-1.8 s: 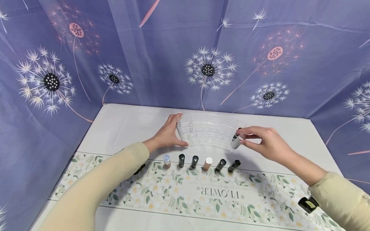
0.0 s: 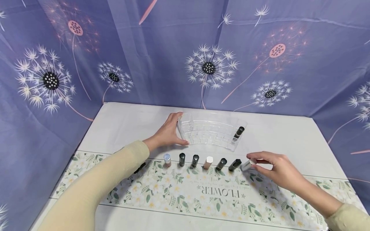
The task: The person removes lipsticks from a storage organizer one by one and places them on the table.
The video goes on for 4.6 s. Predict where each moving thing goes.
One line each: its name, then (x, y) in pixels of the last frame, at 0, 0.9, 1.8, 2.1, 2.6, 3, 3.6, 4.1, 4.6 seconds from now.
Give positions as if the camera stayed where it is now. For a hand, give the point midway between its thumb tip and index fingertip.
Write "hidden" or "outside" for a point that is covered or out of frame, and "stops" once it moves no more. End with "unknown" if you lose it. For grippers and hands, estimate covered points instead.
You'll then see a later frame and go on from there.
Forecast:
right hand: (252, 162) (251, 164) (254, 147) (252, 141) (250, 133) (247, 129) (244, 129) (241, 130) (240, 131)

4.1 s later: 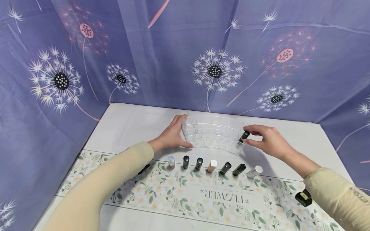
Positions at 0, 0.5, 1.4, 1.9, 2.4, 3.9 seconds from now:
black lipstick with gold band: (243, 137) (243, 137) (247, 135) (252, 136) (259, 142) (271, 166)
right hand: (246, 134) (246, 134) (250, 132) (256, 134) (264, 139) (276, 163)

